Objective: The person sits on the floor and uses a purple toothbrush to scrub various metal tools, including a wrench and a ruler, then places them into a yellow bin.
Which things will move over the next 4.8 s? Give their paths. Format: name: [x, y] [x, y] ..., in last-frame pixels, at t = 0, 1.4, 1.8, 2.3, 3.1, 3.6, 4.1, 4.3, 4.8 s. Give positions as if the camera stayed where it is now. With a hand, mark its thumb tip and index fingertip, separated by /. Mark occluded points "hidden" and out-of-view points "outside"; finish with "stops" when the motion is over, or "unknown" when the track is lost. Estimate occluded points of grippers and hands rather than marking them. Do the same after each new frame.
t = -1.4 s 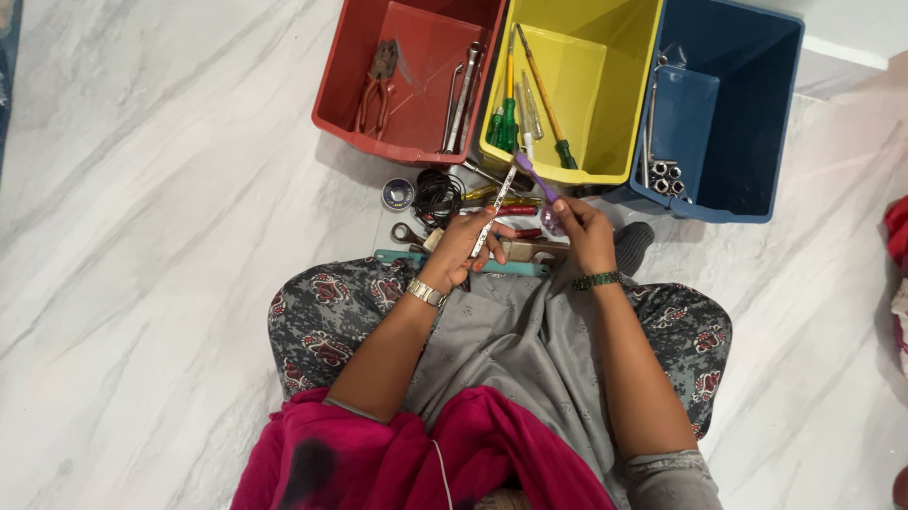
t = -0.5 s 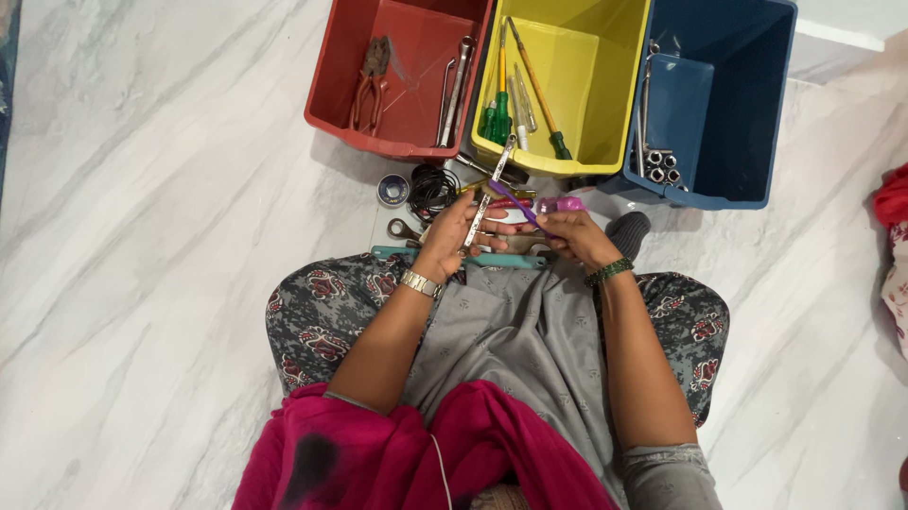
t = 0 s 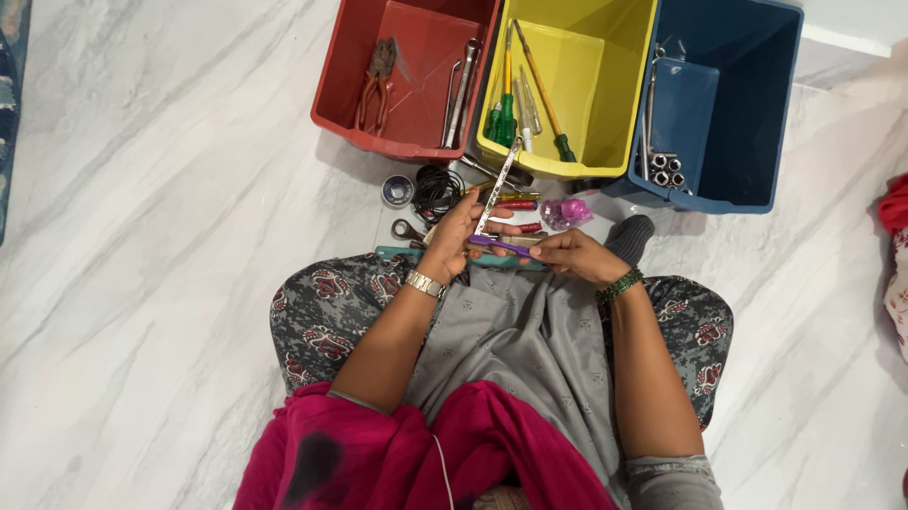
purple toothbrush: [508, 246] [536, 187] [517, 226] [504, 206] [487, 218] [487, 212] [504, 206] [519, 202] [525, 195]
slim silver ring spanner: [497, 190] [492, 204] [494, 182] [436, 140] [427, 84] [430, 104] [443, 99] stops
left hand: [472, 188]/[508, 214] [486, 198]/[503, 216] [480, 195]/[498, 209] [439, 165]/[452, 154] [420, 112]/[415, 109] [418, 92]/[420, 88] [439, 180]/[444, 182] [468, 204]/[470, 199] [483, 179]/[486, 176]
right hand: [534, 252]/[526, 259] [550, 204]/[550, 211] [543, 239]/[531, 246] [528, 221]/[513, 234] [505, 233]/[503, 239] [508, 228]/[505, 229] [518, 220]/[525, 221] [530, 217]/[536, 218] [535, 209]/[541, 212]

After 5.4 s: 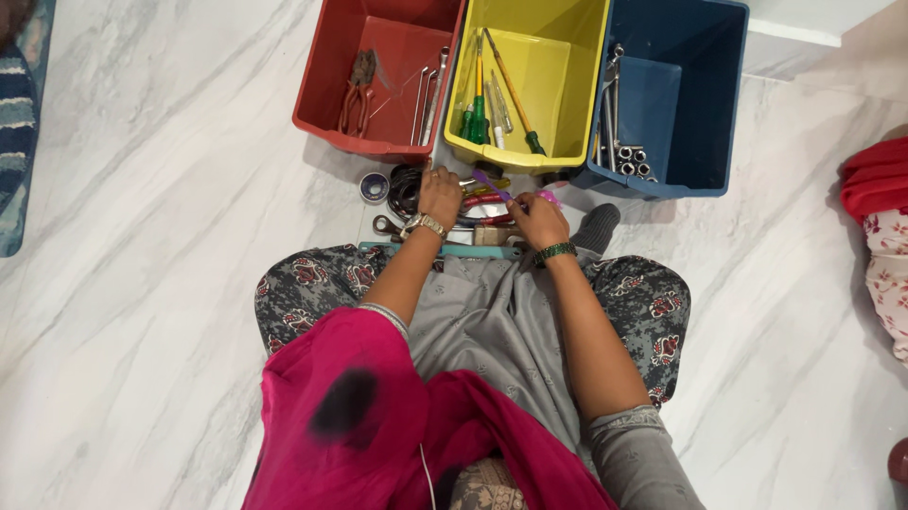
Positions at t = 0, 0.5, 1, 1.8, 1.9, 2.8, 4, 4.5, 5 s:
purple toothbrush: [499, 191] [500, 191] [502, 192] [500, 198] [502, 197] [502, 179] [522, 204] [502, 210] [502, 209]
teal ruler-like hacksaw blade: [445, 249] [445, 249] [445, 249] [473, 253] [474, 251] [419, 180] [429, 172] stops
chrome socket bar tool: [457, 176] [459, 183] [462, 185] [447, 193] stops
left hand: [454, 182]/[451, 178] [444, 184]/[445, 182] [451, 194]/[453, 188] [471, 259]/[472, 244] [473, 254]/[472, 241] [389, 178]/[395, 179] [402, 175]/[408, 170] stops
right hand: [509, 203]/[515, 205] [509, 203]/[514, 204] [509, 204]/[516, 206] [508, 207]/[516, 212] [508, 206]/[516, 210] [511, 197]/[504, 205] [521, 206]/[513, 216] [501, 216]/[492, 227] [502, 214]/[492, 226]

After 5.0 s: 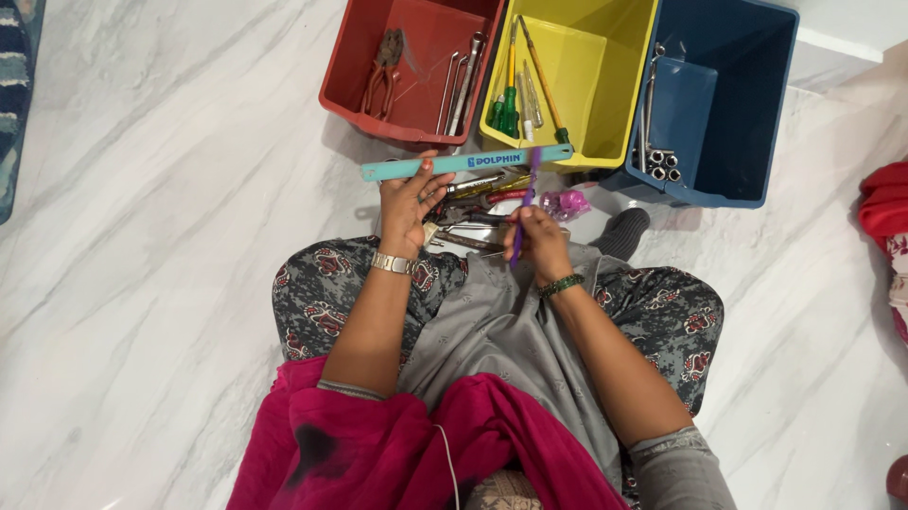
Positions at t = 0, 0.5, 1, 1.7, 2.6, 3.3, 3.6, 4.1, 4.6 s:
purple toothbrush: [526, 203] [542, 198] [580, 192] [575, 185] [477, 221] [501, 208] [526, 195] [529, 197] [543, 196]
teal ruler-like hacksaw blade: [467, 162] [467, 161] [456, 160] [442, 165] [431, 173] [480, 181] [495, 190] [499, 193] [511, 204]
left hand: [430, 160]/[434, 157] [430, 160]/[434, 157] [406, 148]/[415, 160] [394, 145]/[408, 144] [403, 147]/[441, 145] [460, 166]/[503, 165] [476, 177]/[518, 185] [480, 179]/[516, 186] [518, 226]/[535, 199]
right hand: [527, 208]/[514, 220] [541, 204]/[529, 211] [574, 192]/[562, 194] [565, 206]/[554, 206] [496, 233]/[491, 241] [515, 218]/[511, 228] [540, 210]/[533, 220] [545, 209]/[539, 224] [556, 204]/[556, 215]

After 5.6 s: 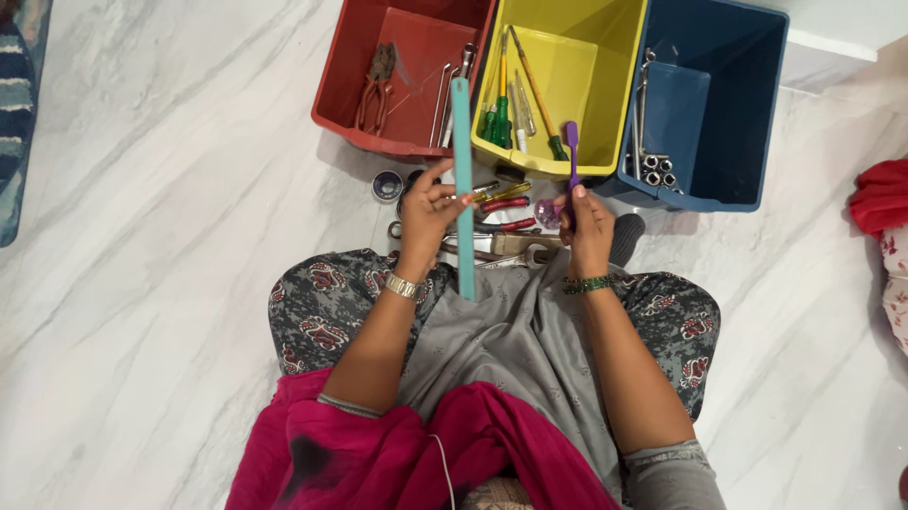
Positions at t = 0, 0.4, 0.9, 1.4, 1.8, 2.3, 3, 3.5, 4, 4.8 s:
purple toothbrush: [573, 173] [590, 169] [628, 173] [617, 162] [616, 160] [602, 159] [518, 181] [517, 184] [518, 181] [552, 172]
teal ruler-like hacksaw blade: [464, 188] [470, 168] [539, 38] [571, 85] [563, 97] [550, 94] stops
large open-ended wrench: [508, 261] [508, 261] [508, 261] [508, 261] [508, 261] [508, 261] [508, 261] [508, 261] [503, 256] [492, 187]
left hand: [467, 199]/[451, 162] [472, 184]/[460, 142] [535, 29]/outside [567, 83]/[565, 60] [565, 95]/[564, 91] [565, 101]/[566, 79] [428, 205]/[438, 199] [487, 251]/[489, 251] [492, 254]/[494, 256] [496, 194]/[485, 188]
right hand: [582, 188]/[559, 205] [597, 184]/[571, 198] [635, 180]/[604, 187] [623, 174]/[591, 185] [623, 174]/[591, 184] [607, 173]/[579, 185] [533, 198]/[521, 213] [532, 198]/[520, 214] [532, 199]/[521, 213] [562, 190]/[547, 202]

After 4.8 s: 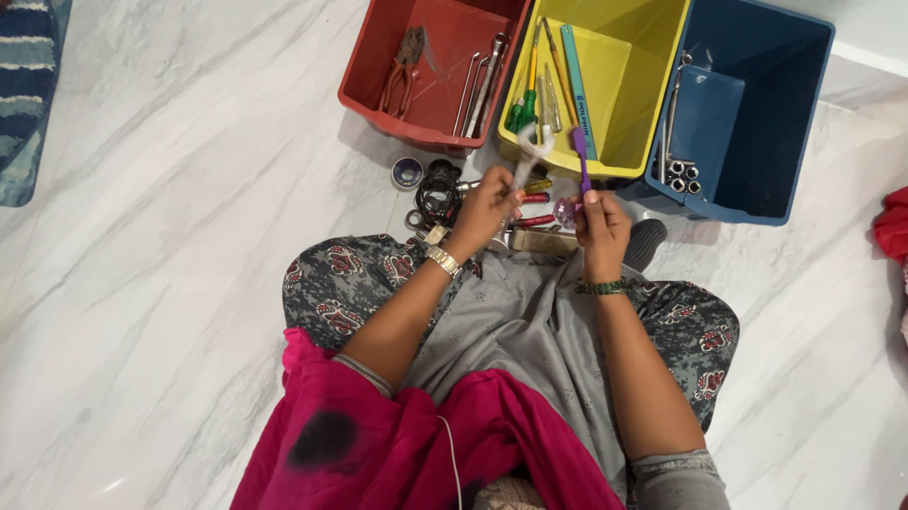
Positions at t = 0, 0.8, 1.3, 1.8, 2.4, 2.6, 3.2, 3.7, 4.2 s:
purple toothbrush: [585, 174] [567, 172] [557, 185] [535, 235] [568, 182] [567, 176] [576, 178] [570, 177] [553, 179]
large open-ended wrench: [518, 184] [518, 205] [519, 205] [518, 204] [521, 206] [524, 211] [549, 228] [538, 222] [515, 203]
left hand: [523, 192]/[513, 185] [518, 199]/[526, 183] [511, 182]/[525, 184] [504, 171]/[525, 182] [507, 170]/[530, 182] [513, 174]/[537, 189] [521, 199]/[551, 208] [490, 230]/[526, 224] [470, 224]/[498, 213]
right hand: [593, 193]/[575, 204] [580, 191]/[564, 206] [570, 201]/[568, 217] [557, 245]/[555, 261] [583, 202]/[580, 211] [575, 197]/[567, 209] [559, 212]/[548, 213] [550, 206]/[541, 205] [563, 197]/[548, 217]

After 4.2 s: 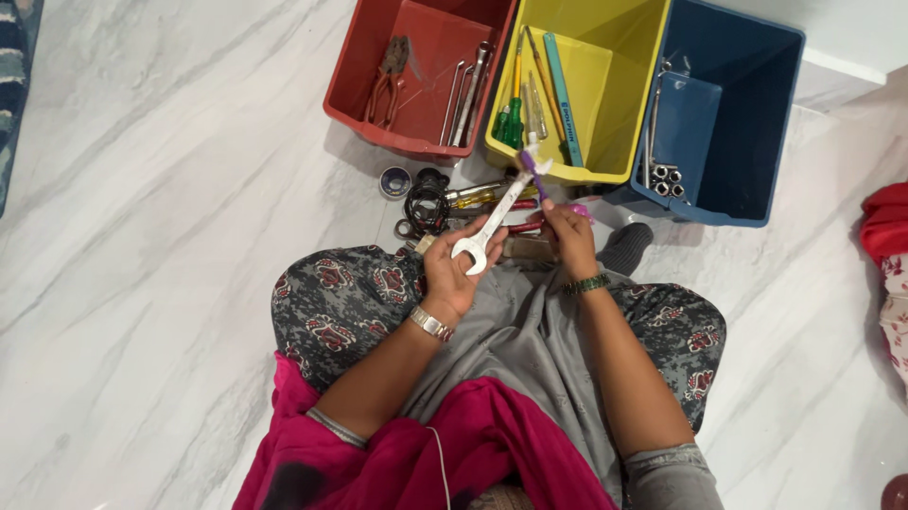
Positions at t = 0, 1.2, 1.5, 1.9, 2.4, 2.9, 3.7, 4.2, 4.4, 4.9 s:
purple toothbrush: [539, 186] [502, 242] [496, 251] [498, 243] [485, 248] [487, 251] [485, 251] [503, 257] [504, 244] [517, 212]
left hand: [459, 232]/[486, 220] [443, 205]/[479, 209] [440, 206]/[481, 211] [441, 207]/[482, 210] [439, 209]/[480, 212] [441, 209]/[481, 212] [442, 209]/[483, 213] [455, 213]/[483, 216] [464, 219]/[485, 218] [475, 223]/[485, 219]
right hand: [550, 203]/[535, 222] [519, 247]/[529, 267] [514, 253]/[530, 270] [516, 247]/[527, 267] [502, 252]/[517, 268] [505, 253]/[520, 269] [502, 254]/[519, 271] [523, 261]/[542, 277] [521, 248]/[535, 265] [531, 222]/[538, 243]

